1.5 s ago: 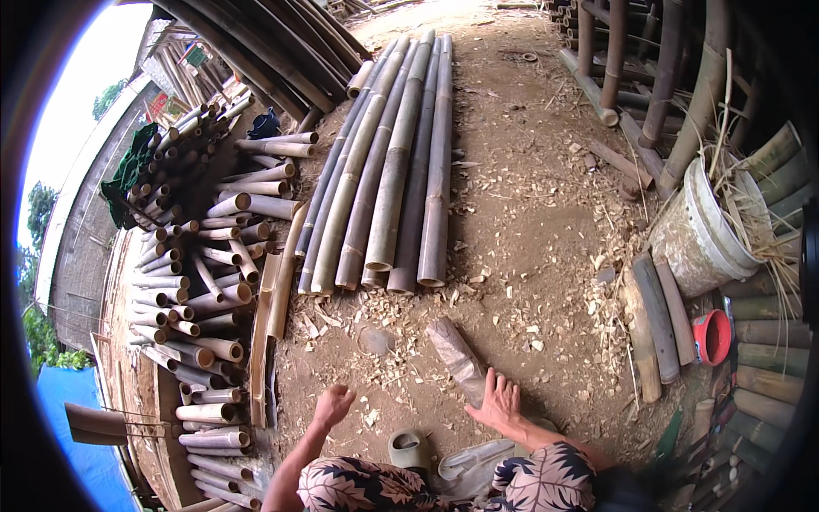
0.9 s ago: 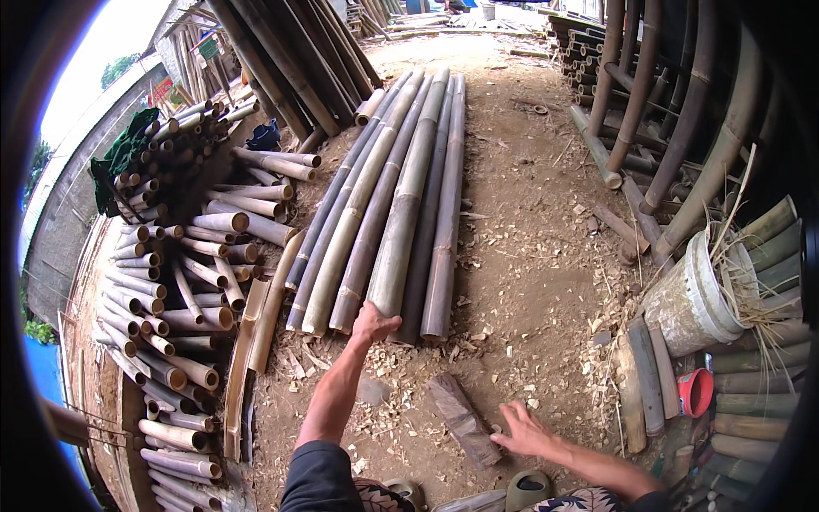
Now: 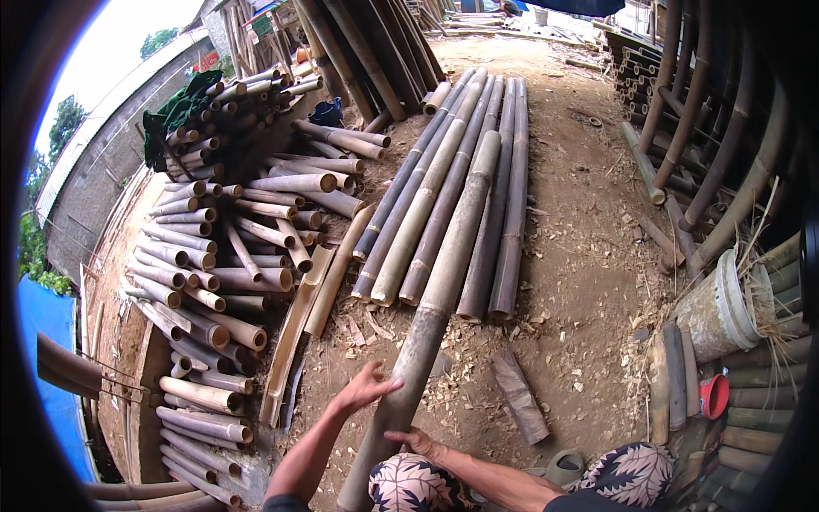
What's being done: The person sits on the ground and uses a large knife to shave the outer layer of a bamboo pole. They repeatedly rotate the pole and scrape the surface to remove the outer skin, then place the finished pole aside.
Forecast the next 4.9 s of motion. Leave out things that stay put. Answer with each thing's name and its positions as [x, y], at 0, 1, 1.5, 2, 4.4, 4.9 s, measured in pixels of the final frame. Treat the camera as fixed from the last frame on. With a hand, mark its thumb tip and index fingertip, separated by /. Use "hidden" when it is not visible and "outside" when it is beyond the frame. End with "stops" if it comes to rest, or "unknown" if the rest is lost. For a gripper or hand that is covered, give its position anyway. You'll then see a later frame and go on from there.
long gray-green bamboo pole: [435, 307] [389, 397] [305, 453] [269, 472] [304, 489] [327, 476]
large knife with dark handle: hidden hidden hidden hidden [664, 494] [550, 415]
left hand: [402, 384]/[382, 365] [425, 402]/[413, 355] [290, 475]/[290, 442] [235, 454]/[230, 441] [369, 464]/[354, 441] [380, 472]/[373, 444]
right hand: [386, 436]/[380, 435] [628, 246]/[628, 199] [575, 370]/[564, 344] [443, 454]/[428, 439] [655, 507]/outside [574, 457]/[580, 443]

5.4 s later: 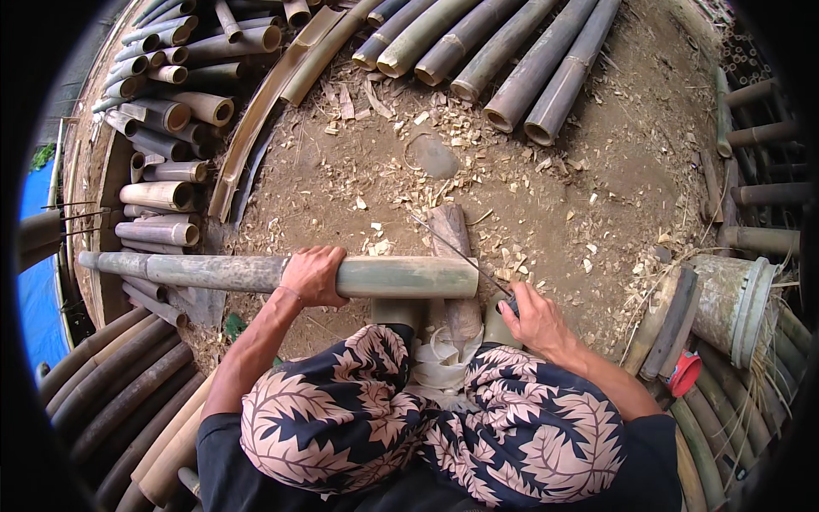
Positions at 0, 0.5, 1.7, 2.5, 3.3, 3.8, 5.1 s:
large knife with dark handle: [466, 259] [444, 241] [433, 214] [467, 245] [459, 240] [449, 214] [450, 237]
right hand: [502, 305]/[512, 284] [488, 294]/[497, 277] [487, 299]/[497, 279] [500, 293]/[511, 275] [498, 297]/[508, 282] [490, 296]/[503, 278] [497, 296]/[508, 278]

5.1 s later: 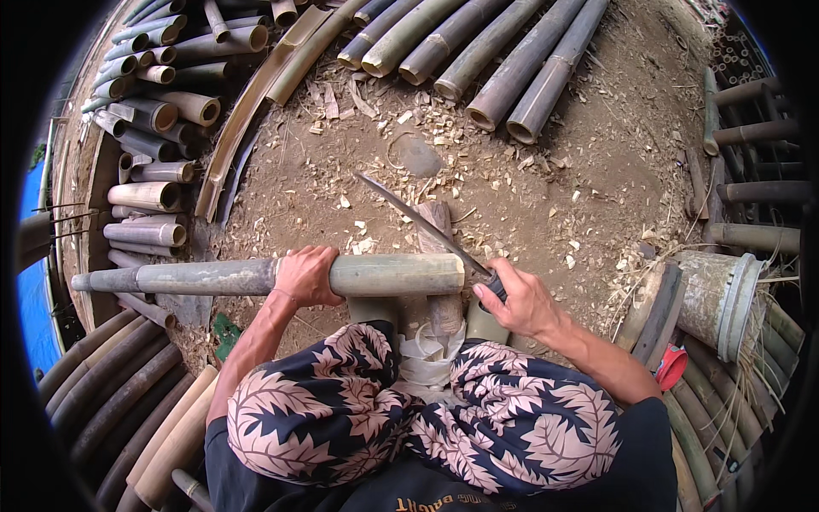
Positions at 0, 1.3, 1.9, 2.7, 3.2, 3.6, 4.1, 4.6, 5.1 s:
long gray-green bamboo pole: [264, 276] [265, 277] [266, 289] [264, 291] [271, 283] [263, 291] [263, 287] [266, 288] [265, 295]
large knife with dark handle: [434, 232] [458, 244] [416, 222] [419, 225] [447, 250] [471, 240] [428, 257] [458, 253] [437, 239]
left hand: [340, 298]/[333, 260] [345, 287]/[338, 252] [339, 298]/[332, 260] [337, 296]/[331, 263] [341, 291]/[335, 261] [332, 309]/[332, 269] [330, 310]/[324, 274] [333, 305]/[329, 267] [338, 301]/[333, 265]
right hand: [481, 290]/[492, 271] [483, 292]/[496, 276] [474, 301]/[484, 274] [474, 299]/[488, 281] [496, 286]/[509, 280] [498, 287]/[509, 270] [477, 298]/[486, 278] [488, 293]/[499, 278] [486, 287]/[496, 271]

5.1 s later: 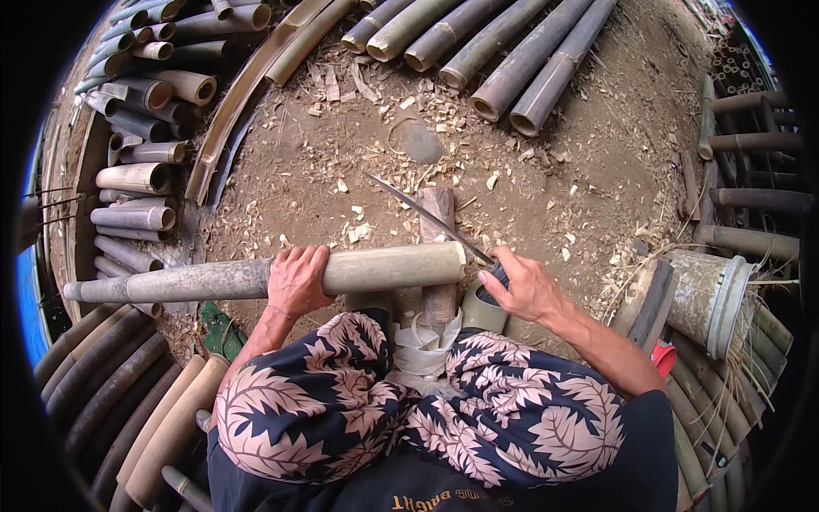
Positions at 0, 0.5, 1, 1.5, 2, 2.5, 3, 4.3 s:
long gray-green bamboo pole: [260, 279] [260, 281] [263, 276] [257, 283] [260, 277] [265, 279] [263, 286] [234, 281]
large knife with dark handle: [442, 227] [427, 207] [463, 245] [407, 233] [456, 241] [465, 242] [443, 218] [484, 213]
left hand: [334, 287]/[331, 250] [326, 281]/[323, 253] [330, 276]/[327, 248] [332, 301]/[325, 260] [335, 297]/[328, 257] [340, 290]/[333, 248] [335, 291]/[326, 255] [255, 306]/[236, 246]
right hand: [490, 277]/[499, 261] [481, 290]/[492, 268] [498, 282]/[510, 271] [480, 290]/[490, 267] [493, 282]/[501, 265] [495, 284]/[506, 269] [489, 286]/[499, 267] [500, 278]/[513, 270]

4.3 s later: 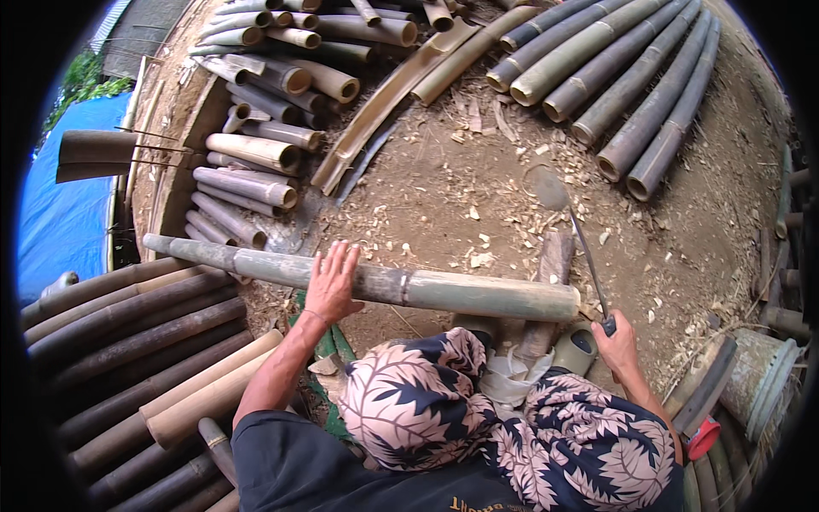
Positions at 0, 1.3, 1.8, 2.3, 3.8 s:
long gray-green bamboo pole: [343, 279] [384, 252] [351, 262] [43, 230] [341, 265]
large knife with dark handle: [590, 262] [654, 314] [648, 334] stops
left hand: [357, 308]/[353, 248] [451, 287]/[458, 247] [356, 263]/[318, 230] unknown
right hand: [592, 324]/[604, 319] [624, 321]/[642, 310] [764, 281]/[738, 239] unknown

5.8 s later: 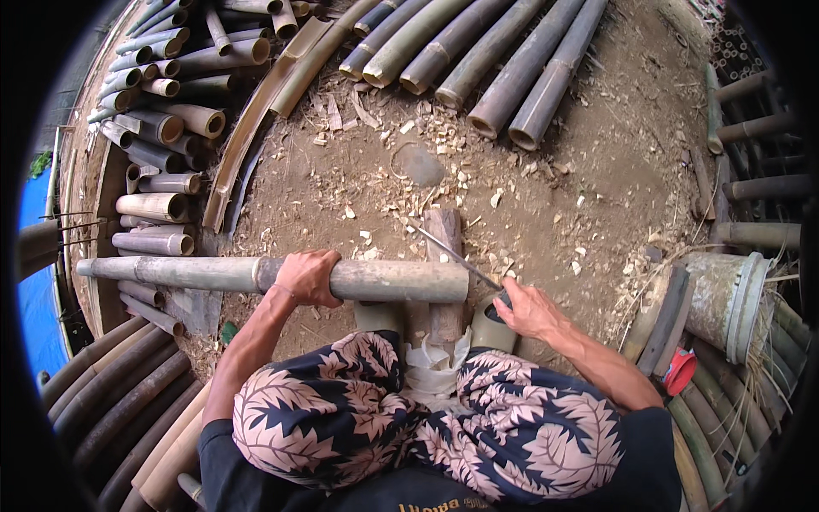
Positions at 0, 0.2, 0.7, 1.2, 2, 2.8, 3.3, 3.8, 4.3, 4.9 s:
long gray-green bamboo pole: [266, 275] [266, 277] [270, 273] [268, 280] [271, 286] [271, 279] [269, 292] stops
large knife with dark handle: [461, 261] [446, 217] [464, 264] [451, 256] [457, 261] [471, 261] [439, 246] [479, 219] [473, 252] [474, 270]
left hand: [335, 299]/[331, 267] [335, 299]/[332, 267] [338, 292]/[337, 258] [337, 296]/[335, 261] [347, 309]/[339, 266] [348, 307]/[344, 269] [348, 301]/[341, 266] [354, 298]/[345, 265] [332, 311]/[333, 271] [331, 311]/[327, 276]
right hand: [494, 298]/[503, 280] [486, 311]/[494, 287] [492, 304]/[502, 288] [486, 302]/[495, 287] [495, 308]/[509, 293] [498, 305]/[508, 291] [486, 307]/[497, 287] [494, 315]/[503, 288] [506, 303]/[518, 285] [504, 307]/[517, 295]

